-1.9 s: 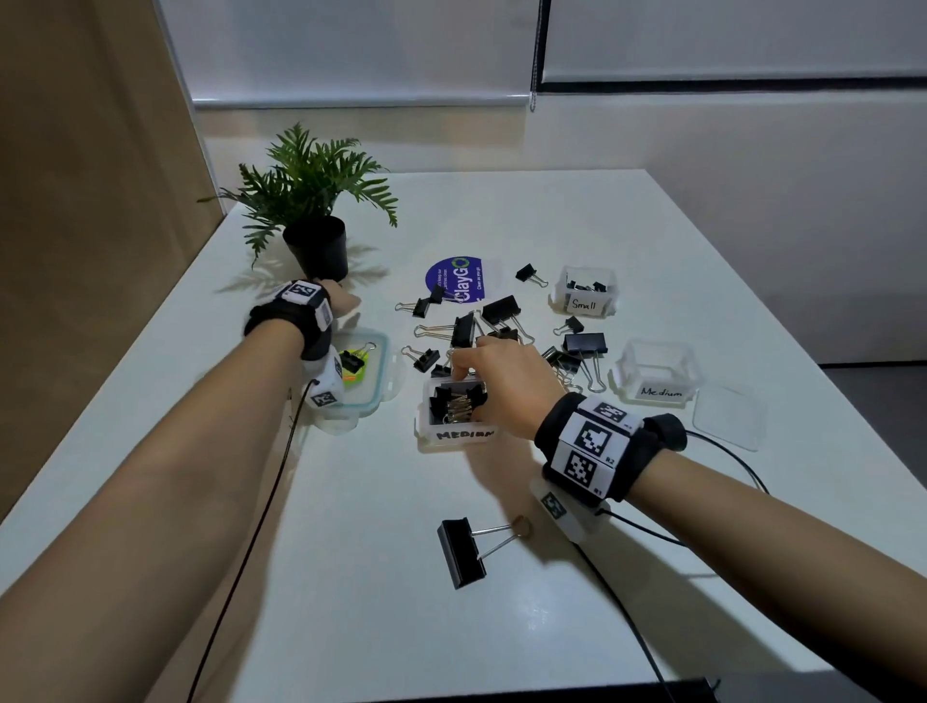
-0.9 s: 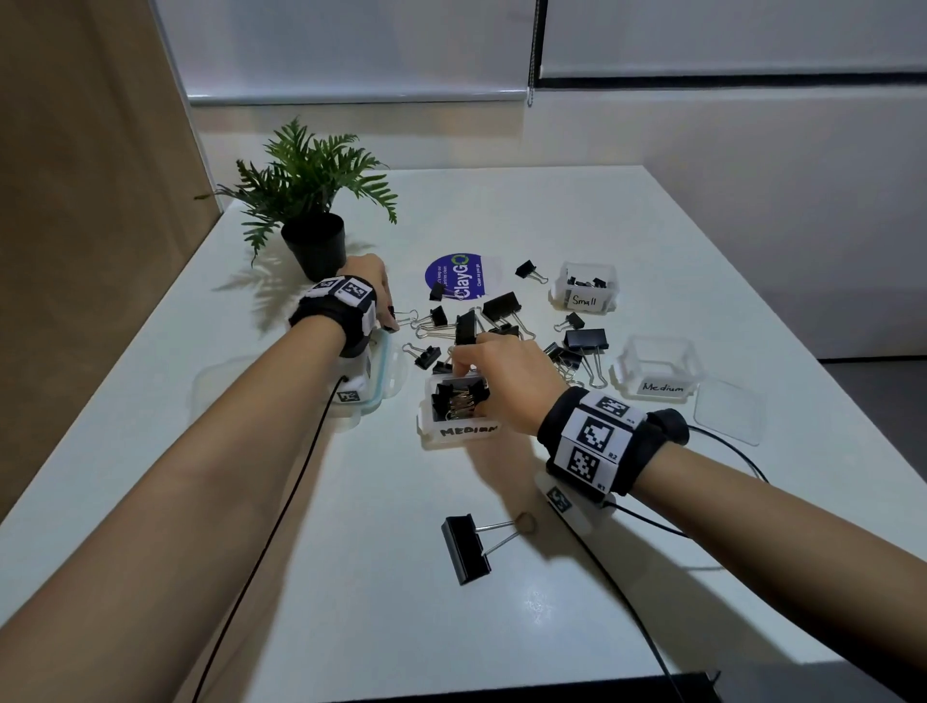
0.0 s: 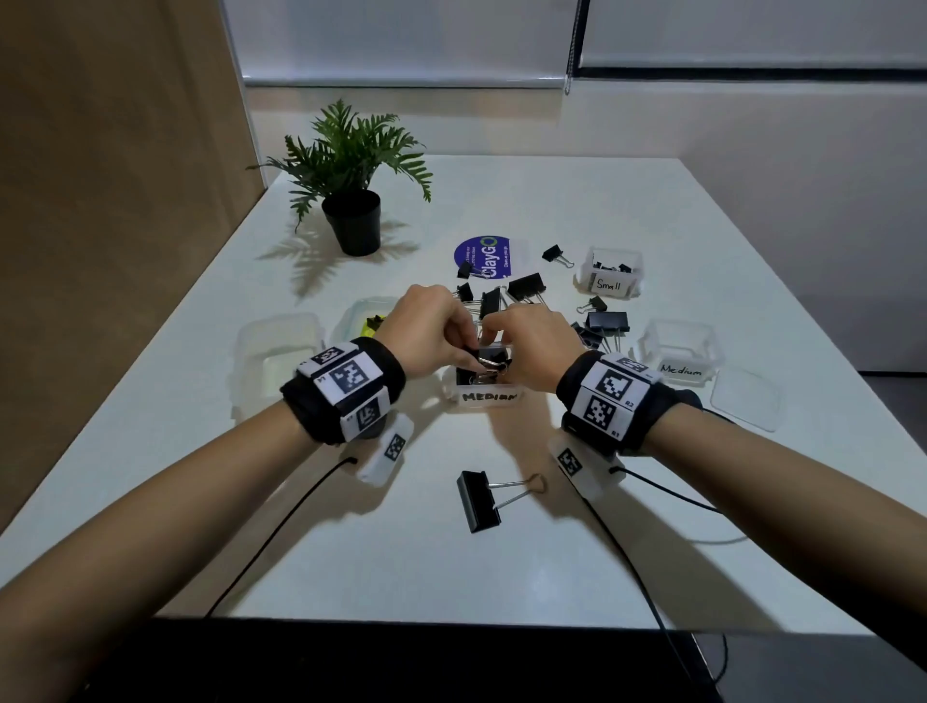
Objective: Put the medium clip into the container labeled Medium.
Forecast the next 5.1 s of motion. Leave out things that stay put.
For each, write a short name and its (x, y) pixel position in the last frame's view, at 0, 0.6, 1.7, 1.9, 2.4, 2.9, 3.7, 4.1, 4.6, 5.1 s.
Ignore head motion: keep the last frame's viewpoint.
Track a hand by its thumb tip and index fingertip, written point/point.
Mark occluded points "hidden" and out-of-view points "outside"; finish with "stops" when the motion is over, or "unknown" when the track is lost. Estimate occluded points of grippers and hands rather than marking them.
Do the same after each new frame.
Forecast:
medium black binder clip: (465, 293) (465, 293) (465, 293) (465, 293) (465, 293) (465, 293) (462, 268) (490, 329) (485, 373) (494, 374)
left hand: (479, 373)/(472, 356) (475, 374)/(471, 365) (472, 378)/(473, 342) stops
right hand: (501, 365)/(484, 344) (501, 368)/(488, 347) (499, 376)/(485, 342) (493, 374)/(488, 343) (500, 306)/(499, 293) (466, 288)/(465, 276) (477, 283)/(478, 272) (501, 341)/(499, 326) (493, 378)/(491, 376) (502, 383)/(499, 384)

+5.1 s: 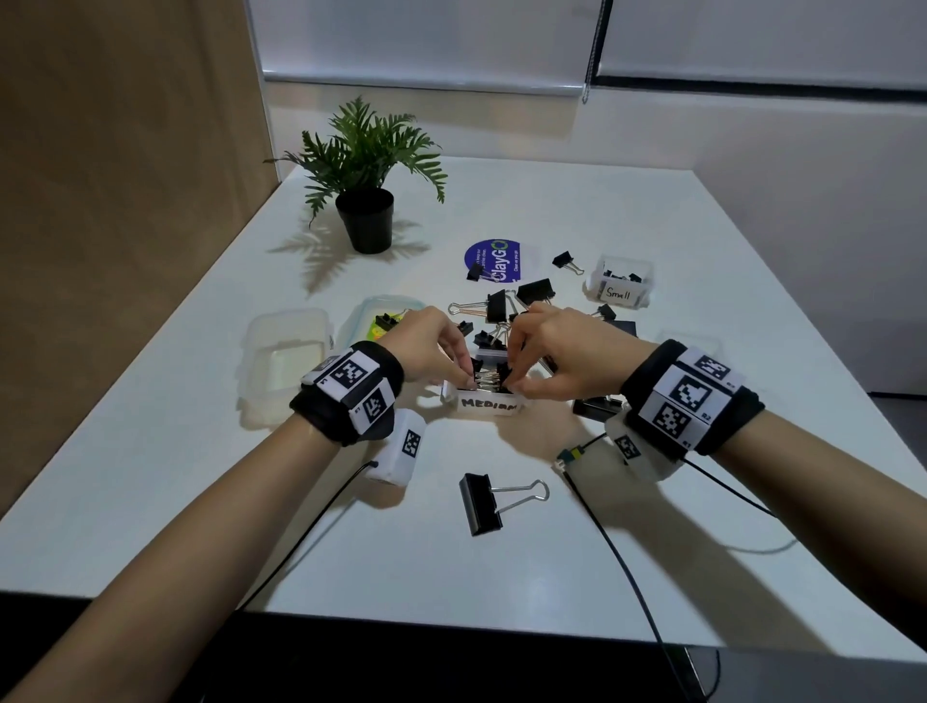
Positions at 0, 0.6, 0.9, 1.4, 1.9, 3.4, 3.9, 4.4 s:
clear container labeled MEDIUM in capitals: (488, 388) (491, 383) (541, 334) (700, 291) (704, 316) hidden (709, 318) (709, 318)
clear container labeled Medium: (695, 349) (695, 349) (695, 349) (695, 349) (701, 365) (554, 400) stops
medium black binder clip: hidden hidden hidden hidden hidden (534, 300) (549, 303) (563, 306)
medium black binder clip: hidden hidden hidden hidden hidden (607, 327) (593, 342) (592, 344)
left hand: (475, 382)/(471, 374) (461, 364)/(455, 337) (505, 328)/(495, 300) (582, 324)/(578, 314) (683, 379)/(675, 316) (550, 322)/(551, 306) (582, 345)/(581, 328) (562, 318)/(562, 303)
right hand: (509, 387)/(506, 387) (501, 405)/(511, 369) (540, 361)/(541, 296) (700, 311)/(709, 267) (709, 338)/(711, 293) (616, 332)/(593, 312) (593, 355)/(597, 338) (600, 352)/(590, 328)

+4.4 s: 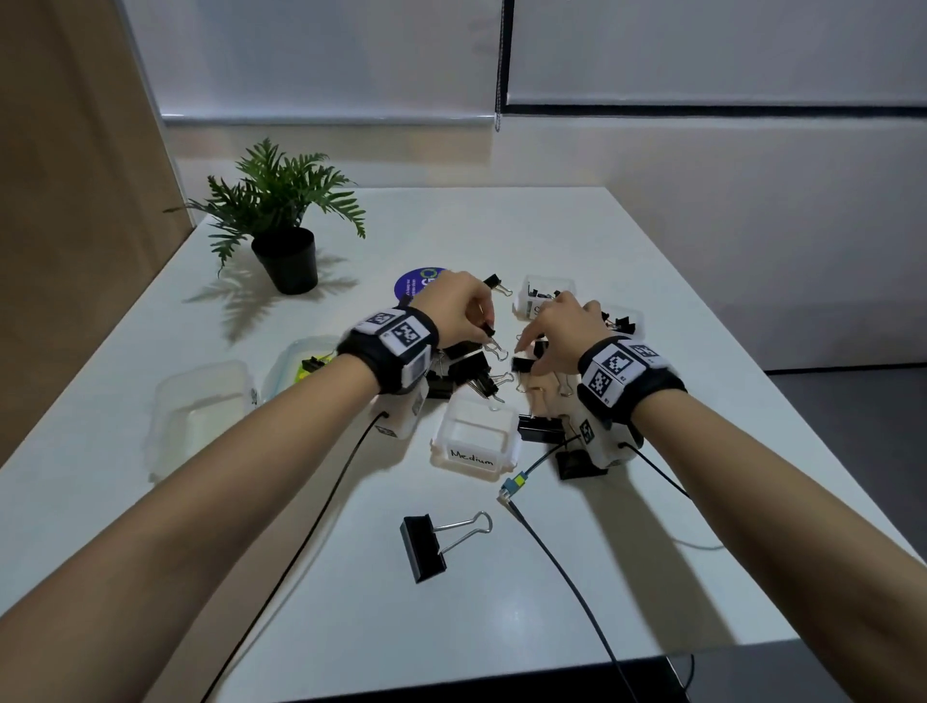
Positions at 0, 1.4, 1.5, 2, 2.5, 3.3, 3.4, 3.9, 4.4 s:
clear container labeled Medium: (477, 436) (453, 449) stops
medium black binder clip: (488, 332) (448, 408) (446, 409) (439, 420) (436, 426) stops
medium black binder clip: (523, 365) (526, 349) (512, 357) (467, 400) (471, 430) (471, 424) stops
medium black binder clip: (313, 365) (313, 365) (313, 365) (313, 365) (313, 365) (313, 365) (320, 367) (362, 374) (414, 383)
left hand: (489, 344)/(487, 329) (454, 418)/(449, 403) (451, 423)/(446, 405) (436, 417)/(439, 400) (437, 417)/(445, 407) (438, 376)/(422, 388) (376, 329)/(367, 346) (331, 369)/(312, 359) (425, 400)/(413, 381)
right hand: (530, 372)/(519, 350) (526, 368)/(524, 346) (505, 378)/(518, 354) (470, 411)/(459, 402) (457, 430)/(469, 413) (466, 425)/(467, 388) (468, 420)/(468, 388) (461, 425)/(466, 390) (462, 428)/(466, 393)

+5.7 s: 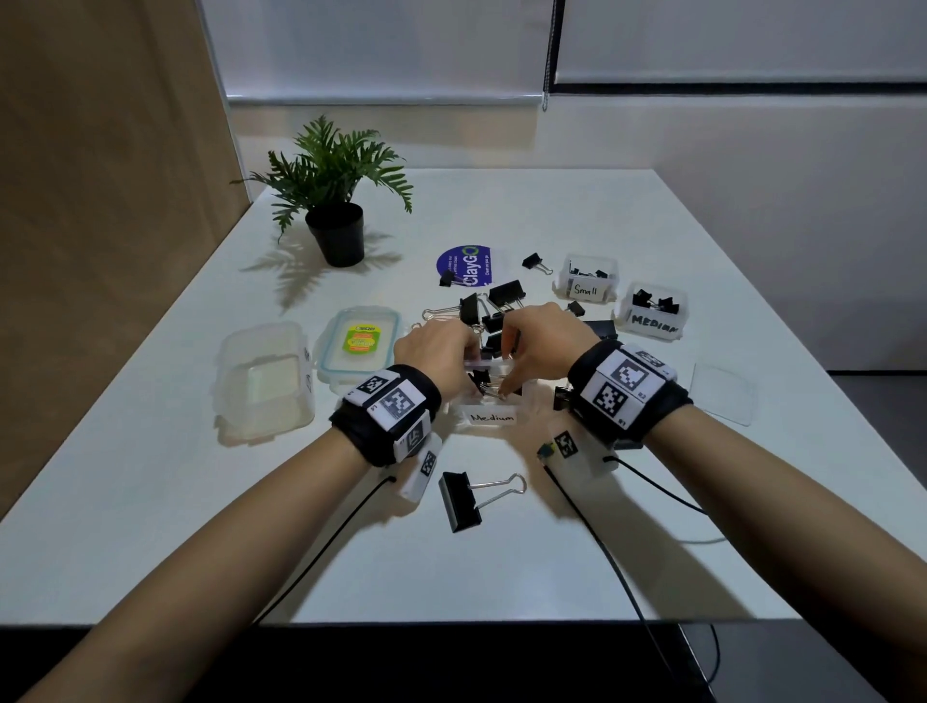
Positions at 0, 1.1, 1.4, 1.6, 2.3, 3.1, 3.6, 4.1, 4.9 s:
small black binder clip: (575, 309) (543, 324) (546, 321) (531, 332) (578, 255) hidden hidden hidden hidden
medium black binder clip: (532, 261) (532, 261) (532, 261) (532, 261) (532, 261) (532, 261) (532, 268) (532, 276) (489, 376)
left hand: (478, 391)/(476, 367) (473, 391)/(466, 370) (472, 393)/(468, 372) (470, 391)/(469, 370) (473, 391)/(467, 371) (464, 385)/(466, 368) (460, 386)/(462, 366) (471, 385)/(461, 366) (467, 378)/(459, 358)
right hand: (497, 395)/(507, 356) (552, 327)/(549, 323) (552, 324)/(547, 312) (536, 345)/(525, 328) (571, 266)/(563, 255) (535, 268)/(513, 241) (533, 284)/(528, 281) (521, 275)/(530, 258) (489, 377)/(493, 367)

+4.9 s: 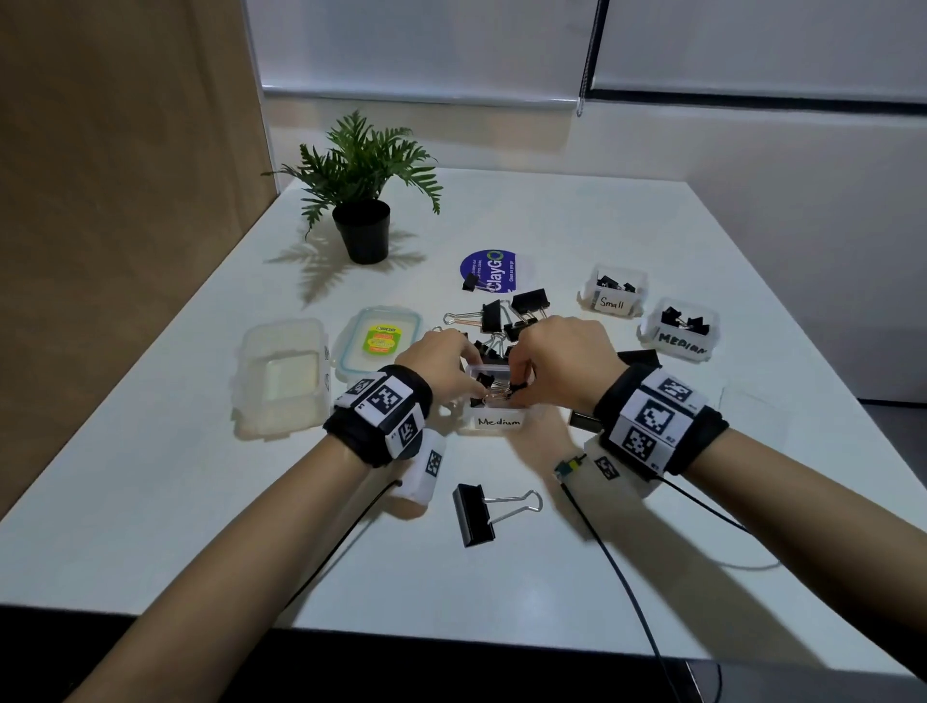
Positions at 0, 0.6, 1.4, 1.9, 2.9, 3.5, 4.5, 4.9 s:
medium black binder clip: (469, 283) (469, 283) (478, 282) (478, 286) (469, 314) (489, 371) hidden hidden
left hand: (487, 387)/(480, 366) (490, 374)/(483, 361) (472, 297)/(470, 290) (484, 303)/(482, 278) (469, 323)/(468, 312) (486, 384)/(481, 372) (479, 393)/(476, 383) (478, 396)/(474, 387)
right hand: (511, 389)/(515, 379) (503, 389)/(514, 356) (520, 377)/(519, 351) (518, 380)/(516, 353) (517, 385)/(519, 362) (518, 383)/(520, 360) (513, 383)/(520, 373) (540, 315)/(547, 322)

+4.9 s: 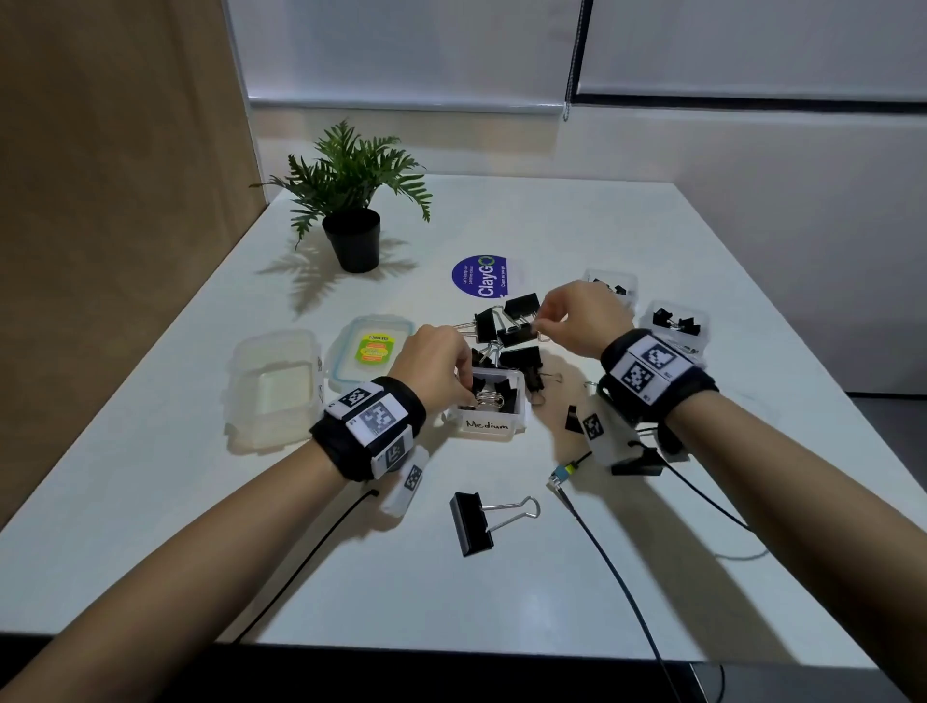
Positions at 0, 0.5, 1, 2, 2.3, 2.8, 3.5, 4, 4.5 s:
clear container labeled Medium: (490, 404) (474, 412) (458, 415) (456, 420) (452, 419) (455, 416) (479, 417) stops
medium black binder clip: hidden (505, 336) (500, 343) (475, 404) (469, 412) (472, 397) (496, 398) hidden hidden
left hand: (473, 403)/(468, 395) (452, 409)/(452, 406) (441, 418)/(439, 412) (442, 416)/(442, 411) (437, 415)/(437, 410) (437, 412)/(437, 408) (454, 338)/(447, 341) (440, 350)/(463, 351) (463, 373)/(447, 351)
right hand: (532, 321)/(539, 327) (485, 359)/(476, 341) (497, 348)/(495, 341) (484, 408)/(466, 403) (476, 405)/(471, 400) (472, 395)/(468, 372) (505, 399)/(490, 374) stops

